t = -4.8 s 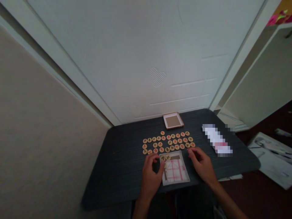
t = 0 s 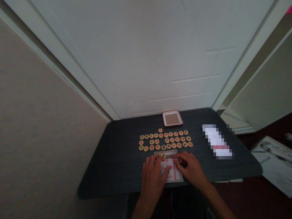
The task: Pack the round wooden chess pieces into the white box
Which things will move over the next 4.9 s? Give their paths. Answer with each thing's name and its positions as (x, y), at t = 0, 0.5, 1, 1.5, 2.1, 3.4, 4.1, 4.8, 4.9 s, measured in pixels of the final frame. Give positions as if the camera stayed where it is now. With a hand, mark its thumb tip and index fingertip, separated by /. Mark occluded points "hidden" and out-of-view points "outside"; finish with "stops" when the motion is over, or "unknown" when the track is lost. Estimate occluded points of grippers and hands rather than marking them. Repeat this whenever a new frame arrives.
left hand: (166, 167)/(164, 162) (158, 167)/(153, 158) (159, 164)/(154, 154) (160, 162)/(153, 153) (155, 134)/(158, 132) (145, 137)/(146, 141) (140, 149)/(142, 144) (148, 138)/(149, 137) (148, 138)/(149, 137)
right hand: (176, 162)/(173, 159) (173, 173)/(169, 156) (173, 169)/(170, 155) (176, 162)/(172, 158) (178, 160)/(174, 159) stops

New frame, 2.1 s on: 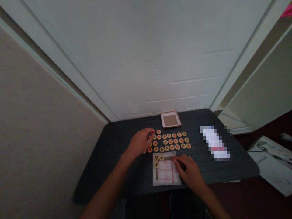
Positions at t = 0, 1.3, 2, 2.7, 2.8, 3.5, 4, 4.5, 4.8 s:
round wooden chess piece: (145, 138) (145, 138) (145, 138) (144, 139) (144, 138) (138, 139) (132, 140) (135, 136) (135, 136)
left hand: (154, 136)/(156, 133) (143, 139)/(144, 143) (138, 151)/(140, 147) (146, 140)/(147, 139) (146, 140)/(147, 138) (144, 140)/(143, 138) (134, 139)/(130, 136) (137, 136)/(132, 132) (139, 135)/(135, 131)

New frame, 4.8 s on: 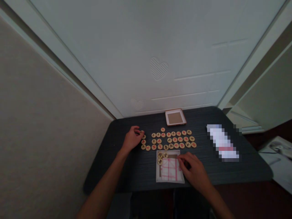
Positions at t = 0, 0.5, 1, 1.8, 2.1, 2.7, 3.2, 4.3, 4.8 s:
round wooden chess piece: (140, 133) (141, 138) (144, 144) (155, 161) (161, 169) stops
left hand: (143, 132)/(139, 129) (146, 138)/(142, 132) (150, 145)/(145, 138) (162, 173)/(162, 169) (161, 174)/(161, 170) (157, 166)/(156, 163) (155, 169)/(157, 167) (154, 165)/(154, 164) (153, 162)/(153, 162)
right hand: (180, 161)/(177, 161) (180, 161)/(177, 160) (180, 161)/(177, 161) (180, 161)/(177, 160) (180, 161)/(177, 160) (181, 161)/(178, 160) (166, 174)/(161, 172) (169, 172)/(159, 167) (172, 162)/(162, 159)

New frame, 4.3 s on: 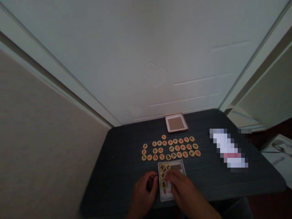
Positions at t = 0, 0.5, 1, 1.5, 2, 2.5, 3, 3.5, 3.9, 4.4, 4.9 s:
white box: (173, 179) (173, 179) (173, 179) (173, 179) (173, 179) (173, 179) (173, 179) (173, 179) (173, 180) (178, 191) (174, 178)
left hand: (157, 179)/(157, 177) (155, 176)/(155, 175) (158, 174)/(157, 172) (156, 173)/(155, 172) (157, 176)/(157, 173) (160, 175)/(158, 170) (160, 176)/(158, 172) (159, 176)/(158, 170) (160, 177)/(158, 169) (162, 188)/(163, 177) (159, 174)/(160, 164)
right hand: (173, 187)/(163, 181) (177, 177)/(165, 174) (208, 162)/(199, 161) (194, 154)/(187, 153) (186, 158)/(179, 158) (171, 181)/(166, 180) (171, 184)/(166, 185) (182, 179)/(177, 177) (181, 179)/(176, 178) (186, 189)/(180, 189) (182, 176)/(177, 176)

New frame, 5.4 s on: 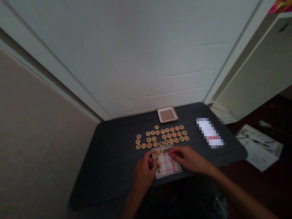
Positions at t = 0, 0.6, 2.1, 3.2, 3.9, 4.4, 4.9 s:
round wooden chess piece: (161, 144) (161, 144) (161, 144) (165, 145) (166, 152) stops
left hand: (154, 161)/(154, 153) (153, 161)/(154, 154) (158, 164)/(157, 156) (159, 168)/(158, 159) (160, 158)/(161, 154) (161, 156)/(161, 154) (161, 158)/(159, 152)
right hand: (172, 156)/(169, 157) (166, 156)/(164, 158) (165, 142)/(163, 141) (167, 149)/(164, 148) (169, 157)/(167, 157) (168, 157)/(165, 156) (168, 158)/(164, 156)

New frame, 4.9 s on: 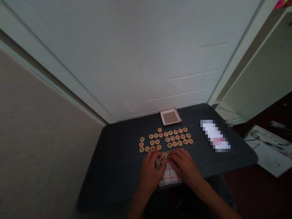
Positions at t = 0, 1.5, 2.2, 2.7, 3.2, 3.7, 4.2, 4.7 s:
left hand: (164, 162)/(163, 156) (161, 169)/(161, 161) (147, 154)/(147, 150) (144, 138)/(146, 136) (144, 139)/(144, 138) (141, 141)/(141, 140) (140, 143)/(140, 141) (139, 144)/(140, 142)
right hand: (172, 161)/(168, 160) (176, 162)/(170, 159) (192, 151)/(188, 149) stops

